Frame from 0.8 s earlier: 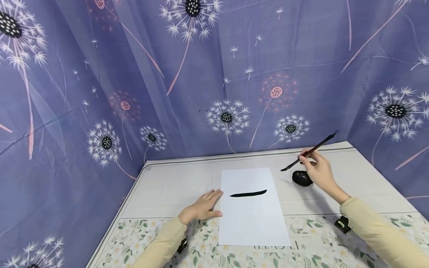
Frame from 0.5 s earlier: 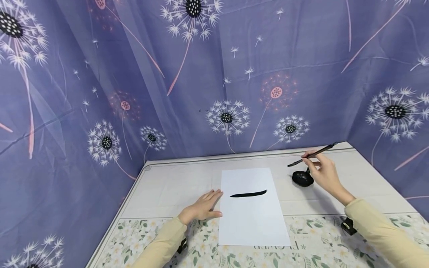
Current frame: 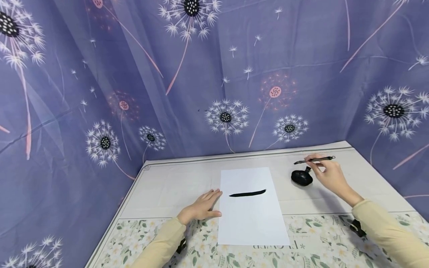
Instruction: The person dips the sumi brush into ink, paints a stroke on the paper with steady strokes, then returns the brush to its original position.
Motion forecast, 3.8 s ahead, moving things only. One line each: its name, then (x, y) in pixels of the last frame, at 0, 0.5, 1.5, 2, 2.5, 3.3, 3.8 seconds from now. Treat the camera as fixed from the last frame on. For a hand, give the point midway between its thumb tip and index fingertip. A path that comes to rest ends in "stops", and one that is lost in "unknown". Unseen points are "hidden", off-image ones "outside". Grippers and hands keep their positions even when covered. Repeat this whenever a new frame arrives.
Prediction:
black sumi brush: (314, 160) (317, 181) (326, 189) (325, 192) (319, 199) stops
right hand: (309, 161) (317, 176) (325, 185) (323, 187) (318, 191) (319, 191) (317, 181)

